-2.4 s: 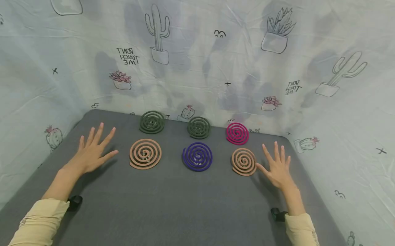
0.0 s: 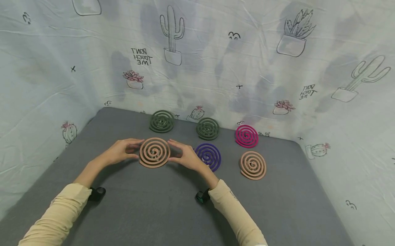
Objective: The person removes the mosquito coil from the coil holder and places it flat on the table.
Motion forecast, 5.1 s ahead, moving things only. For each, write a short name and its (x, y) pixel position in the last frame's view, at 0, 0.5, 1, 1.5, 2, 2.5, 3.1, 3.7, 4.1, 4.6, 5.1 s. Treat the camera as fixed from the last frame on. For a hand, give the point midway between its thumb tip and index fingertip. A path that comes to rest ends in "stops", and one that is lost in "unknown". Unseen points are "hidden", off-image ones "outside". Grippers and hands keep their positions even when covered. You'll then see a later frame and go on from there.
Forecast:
left hand: (137, 150) (139, 150) (139, 151) (138, 152) (137, 150) (138, 149) (138, 151) (137, 154) (136, 156) (137, 158) (138, 159)
right hand: (165, 152) (163, 152) (163, 153) (163, 154) (163, 153) (164, 152) (164, 154) (164, 157) (163, 159) (164, 161) (166, 162)

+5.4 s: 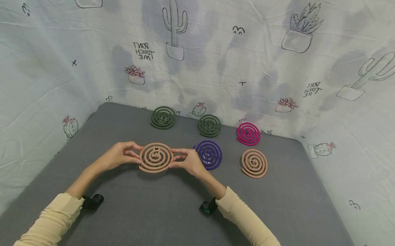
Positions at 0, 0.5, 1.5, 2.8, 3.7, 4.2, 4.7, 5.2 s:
tan mosquito coil: (156, 158) (156, 161) (154, 169) (151, 170) stops
left hand: (138, 157) (140, 159) (138, 166) (137, 167) stops
right hand: (167, 159) (167, 163) (164, 170) (161, 173) (159, 174) (159, 176) (160, 174) (162, 173)

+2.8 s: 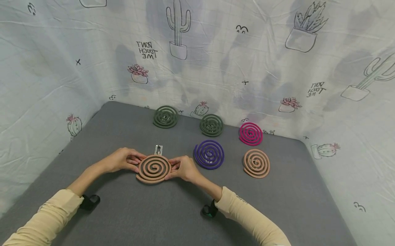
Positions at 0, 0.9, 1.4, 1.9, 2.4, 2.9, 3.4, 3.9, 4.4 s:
left hand: (139, 166) (139, 167) (139, 167) (139, 167) (138, 166) (138, 164) (151, 158) (179, 153) (191, 148)
right hand: (164, 172) (162, 173) (162, 175) (163, 173) (164, 172) (168, 170) (181, 166) (201, 164) (219, 160)

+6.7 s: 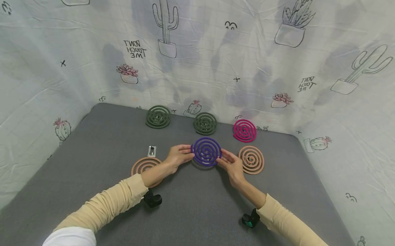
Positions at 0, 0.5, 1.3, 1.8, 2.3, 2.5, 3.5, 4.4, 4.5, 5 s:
purple mosquito coil: (206, 152) (206, 152) (207, 155) (207, 155) (208, 158) (208, 159) (208, 161) (208, 166) (208, 167) (208, 171)
left hand: (191, 152) (192, 154) (193, 155) (194, 156) (192, 155) (193, 155) (193, 159) (192, 166) stops
right hand: (218, 156) (217, 157) (218, 159) (217, 160) (218, 162) (219, 163) (219, 165) (219, 169) (218, 170) (218, 174)

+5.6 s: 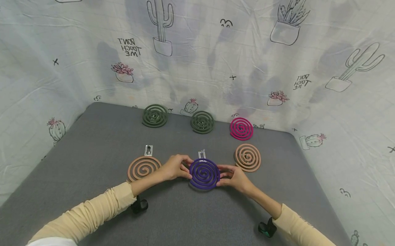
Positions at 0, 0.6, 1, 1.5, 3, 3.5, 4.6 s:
left hand: (190, 172) (191, 175) (190, 175) (190, 176) (191, 177) (191, 177) (213, 158)
right hand: (215, 177) (215, 180) (215, 181) (215, 182) (215, 181) (215, 181) (251, 168)

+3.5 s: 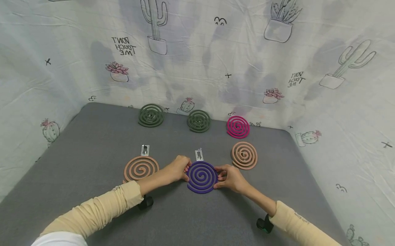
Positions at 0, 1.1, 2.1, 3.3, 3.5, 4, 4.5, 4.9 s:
left hand: (188, 175) (209, 157) (234, 150) (233, 149) (234, 149) (235, 149) (235, 150) (234, 153)
right hand: (212, 180) (248, 165) (257, 155) (254, 155) (255, 156) (257, 155) (258, 156) (257, 159)

